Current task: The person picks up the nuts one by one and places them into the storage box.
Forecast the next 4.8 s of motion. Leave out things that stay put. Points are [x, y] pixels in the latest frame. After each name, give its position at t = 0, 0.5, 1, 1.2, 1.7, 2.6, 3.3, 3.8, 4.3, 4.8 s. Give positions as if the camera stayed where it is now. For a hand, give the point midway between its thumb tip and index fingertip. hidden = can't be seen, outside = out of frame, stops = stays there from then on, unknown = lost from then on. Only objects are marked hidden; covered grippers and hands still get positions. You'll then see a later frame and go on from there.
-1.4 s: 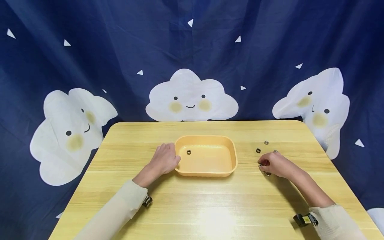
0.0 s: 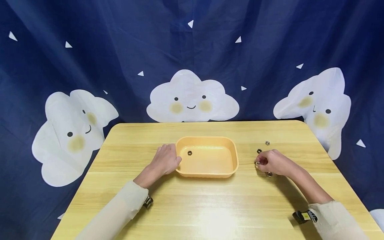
small silver hex nut: [258, 163] [255, 160] [253, 157] [252, 154] [249, 151] [240, 146] [232, 143] [228, 142] [223, 142] [217, 141]
right hand: [257, 166] [255, 162] [253, 158] [252, 157] [250, 152] [240, 147] [232, 145] [227, 144] [223, 144] [217, 144]

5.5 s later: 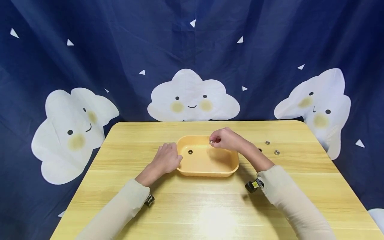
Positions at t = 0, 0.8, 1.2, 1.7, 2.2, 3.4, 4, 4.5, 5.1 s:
small silver hex nut: [211, 142] [205, 146] [202, 147] [200, 150] [198, 153] stops
right hand: [211, 144] [204, 147] [201, 149] [199, 152] [198, 154] [197, 157] [197, 157] [199, 156] [205, 153]

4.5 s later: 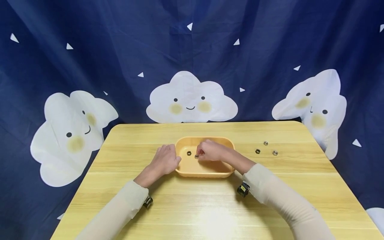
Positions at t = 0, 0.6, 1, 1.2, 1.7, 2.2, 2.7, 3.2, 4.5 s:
right hand: [197, 157] [203, 154] [207, 153] [209, 152] [212, 151] [215, 150] [219, 148] [227, 147] [251, 156]

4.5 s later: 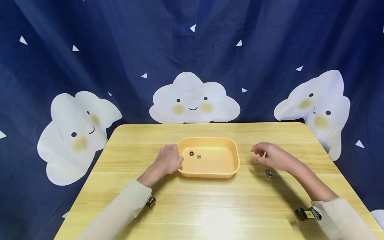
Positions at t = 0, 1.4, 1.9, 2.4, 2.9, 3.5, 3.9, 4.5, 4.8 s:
large silver hex nut: [270, 174] [270, 174] [270, 174] [269, 174] [269, 173] [268, 171] [265, 172] [263, 169] [260, 166]
right hand: [253, 157] [265, 173] [268, 177] [269, 177] [269, 177] [267, 175] [264, 175] [263, 172] [261, 170]

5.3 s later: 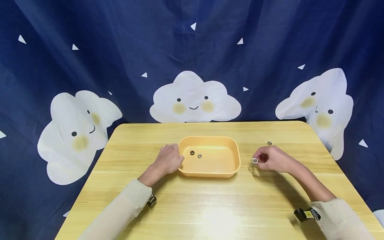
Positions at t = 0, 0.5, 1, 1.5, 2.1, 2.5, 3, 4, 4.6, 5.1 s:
large silver hex nut: [255, 160] [251, 156] [245, 153] [236, 149] [229, 148] [223, 149] [220, 150] [213, 152] [210, 155] [210, 156]
right hand: [256, 163] [251, 158] [245, 154] [236, 152] [229, 150] [224, 151] [220, 152] [213, 154] [209, 158] [210, 158]

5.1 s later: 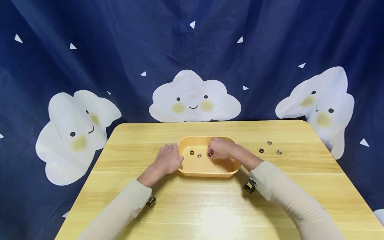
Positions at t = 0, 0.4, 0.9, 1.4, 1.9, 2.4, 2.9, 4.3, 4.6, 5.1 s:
right hand: [210, 158] [208, 158] [209, 158] [210, 156] [214, 154] [216, 153] [223, 150] [245, 146] [247, 145] [249, 146]

